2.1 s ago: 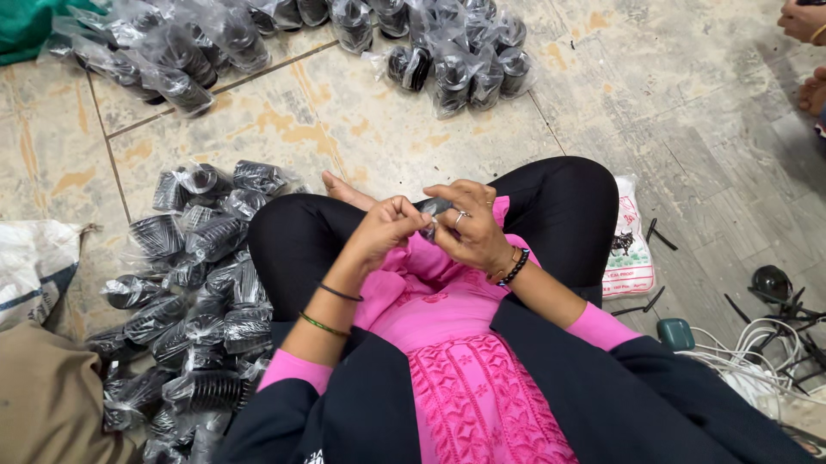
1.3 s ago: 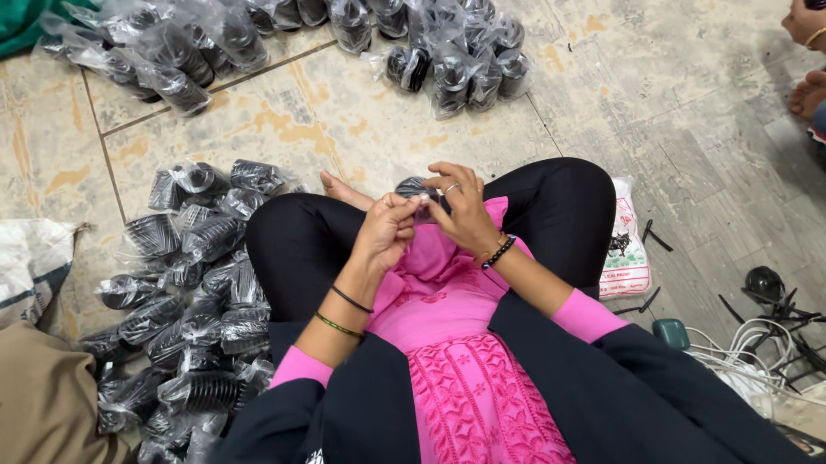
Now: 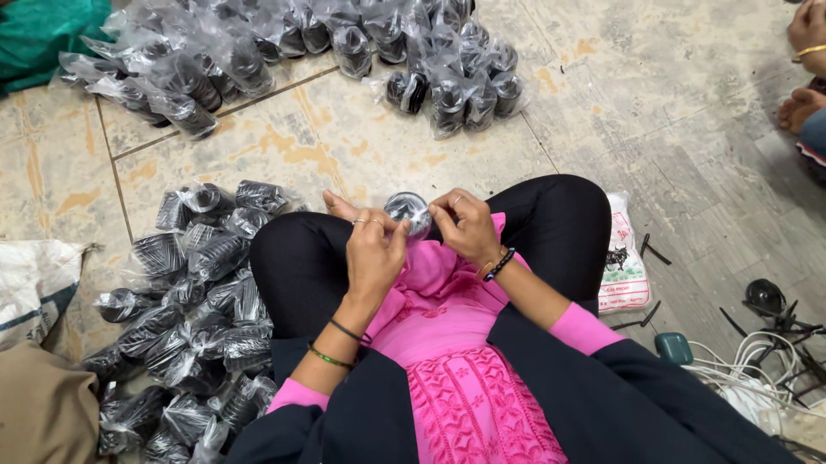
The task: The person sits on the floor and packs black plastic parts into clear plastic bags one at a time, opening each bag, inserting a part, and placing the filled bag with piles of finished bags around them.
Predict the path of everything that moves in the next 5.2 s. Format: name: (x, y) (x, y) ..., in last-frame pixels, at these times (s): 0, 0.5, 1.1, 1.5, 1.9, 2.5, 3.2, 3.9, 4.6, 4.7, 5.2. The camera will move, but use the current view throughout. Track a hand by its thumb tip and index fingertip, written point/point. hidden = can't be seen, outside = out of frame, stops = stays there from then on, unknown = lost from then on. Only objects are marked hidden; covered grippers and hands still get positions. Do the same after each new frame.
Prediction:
black ribbed plastic part in clear bag: (407, 213) (428, 239) (430, 224) (425, 231) (421, 239) (418, 213) (392, 237) hidden hidden hidden hidden
black ribbed plastic part in clear bag: (407, 90) (407, 90) (407, 90) (407, 90) (407, 90) (407, 90) (407, 90) (407, 90) (385, 160) (387, 172) (419, 205)
left hand: (404, 222)/(392, 228) (418, 220)/(414, 227) (423, 217)/(416, 218) (420, 224)/(411, 224) (413, 221)/(406, 222) (412, 217)/(406, 217) (300, 225)/(296, 230) (218, 349)/(171, 319) (377, 194)/(357, 173) (386, 183)/(370, 172) (393, 190)/(394, 192)
right hand: (435, 207)/(436, 208) (428, 228)/(430, 221) (435, 223)/(431, 210) (428, 226)/(428, 223) (425, 236)/(424, 231) (426, 225)/(426, 218) (408, 225)/(413, 226) (388, 143)/(382, 118) (373, 181)/(376, 145) (378, 187)/(387, 162) (416, 210)/(410, 175)

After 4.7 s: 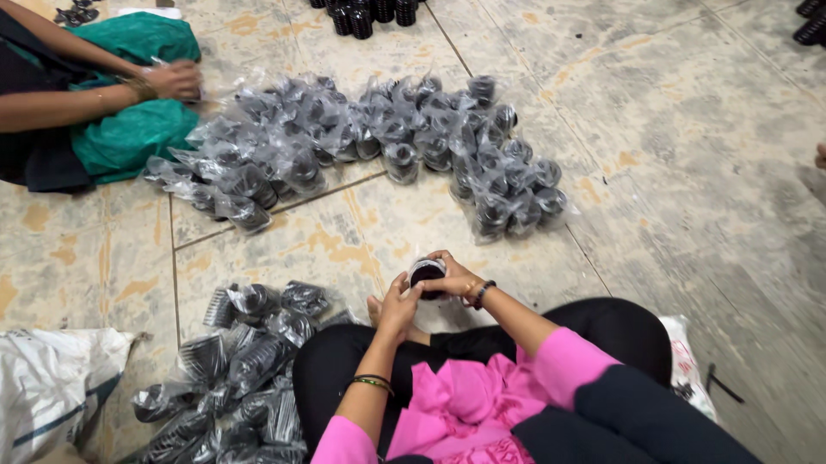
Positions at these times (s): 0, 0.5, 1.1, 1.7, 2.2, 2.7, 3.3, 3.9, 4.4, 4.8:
black ribbed plastic part in clear bag: (427, 276) (463, 326) (489, 334) (481, 327) (477, 336) (475, 342) (461, 363) (456, 367) (479, 380) (472, 388)
left hand: (424, 280)/(408, 266) (434, 297)/(434, 297) (453, 335)/(438, 317) (438, 330)/(430, 341) (449, 331)/(446, 327) (460, 365)/(454, 365) (419, 323)/(417, 320) (420, 337)/(426, 337) (456, 372)/(440, 364) (439, 359)/(421, 359)
right hand: (417, 285)/(426, 257) (457, 322)/(451, 280) (498, 326)/(479, 277) (472, 318)/(492, 270) (463, 330)/(484, 278) (467, 333)/(477, 293) (494, 323)/(488, 321) (476, 360)/(475, 352) (495, 357)/(495, 349) (500, 354)/(503, 346)

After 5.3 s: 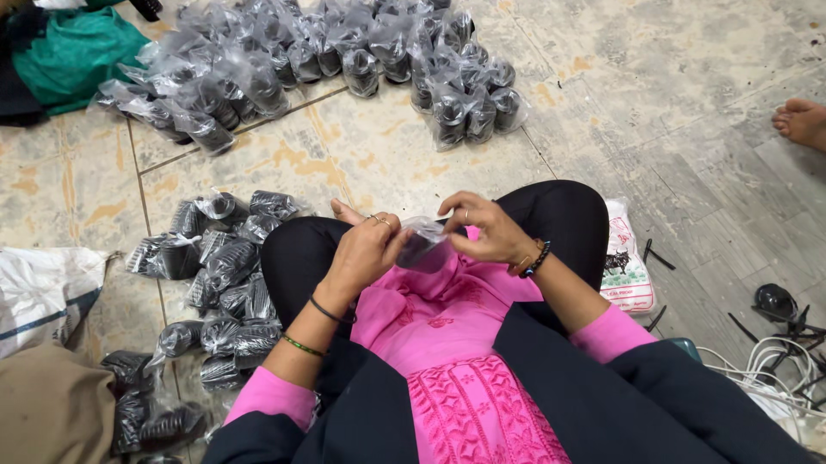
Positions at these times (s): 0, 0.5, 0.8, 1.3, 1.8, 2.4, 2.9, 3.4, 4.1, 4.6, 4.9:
black ribbed plastic part in clear bag: (422, 244) (419, 241) (418, 271) (433, 247) (432, 239) (441, 252) (442, 260) (439, 261) (422, 241) (422, 231) (433, 253)
left hand: (409, 233)/(393, 235) (401, 242)/(390, 240) (395, 241)/(385, 240) (404, 255)/(388, 256) (429, 238)/(425, 247) (437, 252)/(421, 262) (433, 256)/(426, 258) (432, 242)/(423, 245) (416, 226)/(407, 235) (409, 230)/(405, 243) (426, 236)/(419, 243)
right hand: (455, 238)/(449, 233) (453, 258)/(452, 252) (444, 263)/(435, 257) (467, 238)/(471, 229) (438, 268)/(434, 256) (442, 255)/(438, 227) (443, 254)/(447, 252) (441, 251)/(436, 248) (426, 244)/(426, 223) (442, 226)/(447, 224) (432, 242)/(435, 238)

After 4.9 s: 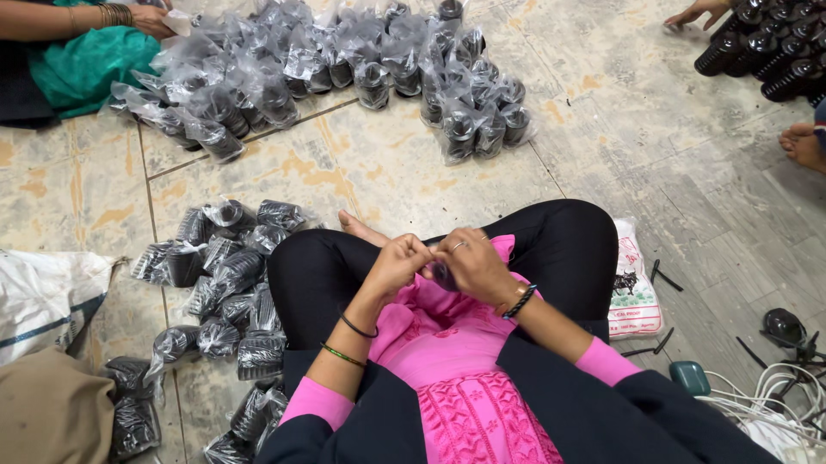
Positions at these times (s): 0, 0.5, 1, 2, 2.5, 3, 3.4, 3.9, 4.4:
black ribbed plastic part in clear bag: (439, 268) (437, 256) (435, 262) (434, 263) (440, 264) (427, 266) (426, 258) (392, 247) hidden
left hand: (432, 250)/(425, 257) (440, 249)/(432, 254) (432, 244)/(425, 248) (424, 242)/(417, 247) (430, 249)/(422, 254) (418, 245)/(411, 249) (414, 239)/(406, 244) (367, 239)/(362, 246) (238, 312)/(216, 303)
right hand: (439, 258)/(442, 253) (447, 259)/(442, 239) (441, 253)/(443, 248) (434, 256)/(429, 241) (435, 243)/(436, 254) (432, 243)/(436, 240) (426, 241)/(425, 235) (417, 242)/(421, 241) (443, 139)/(460, 109)

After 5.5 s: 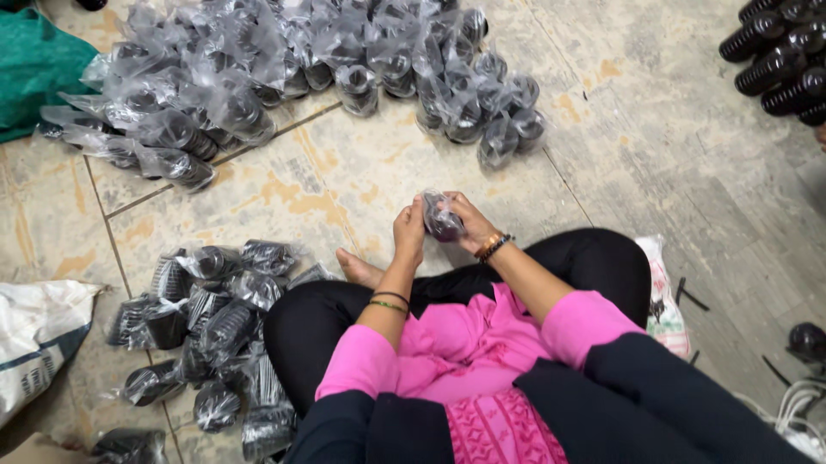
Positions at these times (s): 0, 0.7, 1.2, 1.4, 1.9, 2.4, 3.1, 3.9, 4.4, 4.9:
black ribbed plastic part in clear bag: (443, 217) (423, 317) (466, 403) (472, 400) (362, 371) (420, 333) (461, 356) (467, 365) (466, 385) (458, 381)
small black plastic cap: hidden (407, 260) (424, 301) (430, 315) (441, 343) (449, 343) (466, 344) (469, 352) (460, 363) (454, 373)
left hand: (418, 189)/(430, 205) (413, 269)/(420, 268) (461, 369)/(456, 340) (485, 427)/(470, 354) (364, 388)/(359, 308) (444, 352)/(399, 298) (479, 358)/(463, 312) (481, 372)/(464, 327) (466, 370)/(455, 332) (410, 357)/(411, 343)
right hand: (439, 199)/(435, 192) (418, 351)/(427, 291) (467, 357)/(446, 331) (473, 367)/(451, 357) (449, 345)/(447, 325) (445, 353)/(439, 331) (477, 345)/(459, 331) (479, 394)/(464, 342) (476, 419)/(464, 368) (465, 420)/(456, 375)

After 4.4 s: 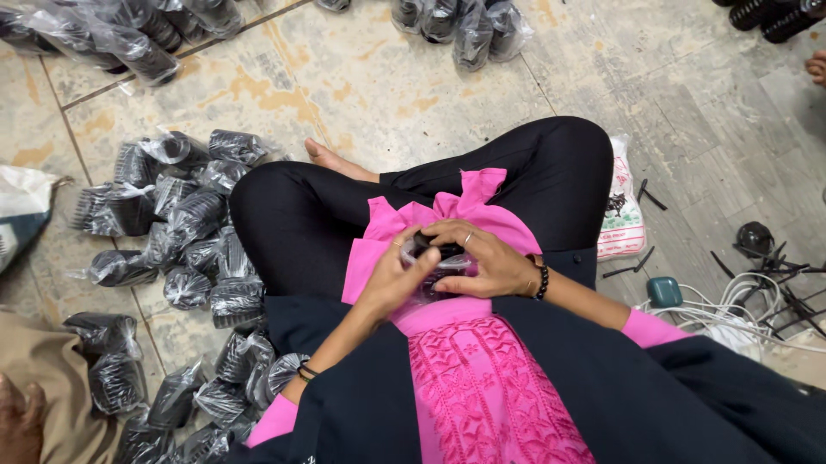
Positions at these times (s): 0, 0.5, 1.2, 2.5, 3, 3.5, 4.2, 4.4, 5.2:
black ribbed plastic part in clear bag: (432, 262) (424, 263) (412, 263) (367, 224) (399, 208) (414, 220) (424, 224) (446, 229) (423, 214)
left hand: (434, 254)/(426, 228) (383, 256)/(384, 245) (413, 209)/(403, 210) (349, 180)/(342, 189) (352, 204)/(345, 202) (387, 234)/(379, 225) (422, 182)/(419, 197) (422, 203)/(414, 212) (413, 202)/(407, 203)
right hand: (441, 292)/(431, 244) (430, 293)/(423, 252) (409, 291)/(401, 250) (426, 251)/(419, 239) (452, 188)/(452, 178) (457, 189)/(456, 182) (427, 214)/(423, 207) (435, 197)/(435, 193) (422, 211)/(424, 201)

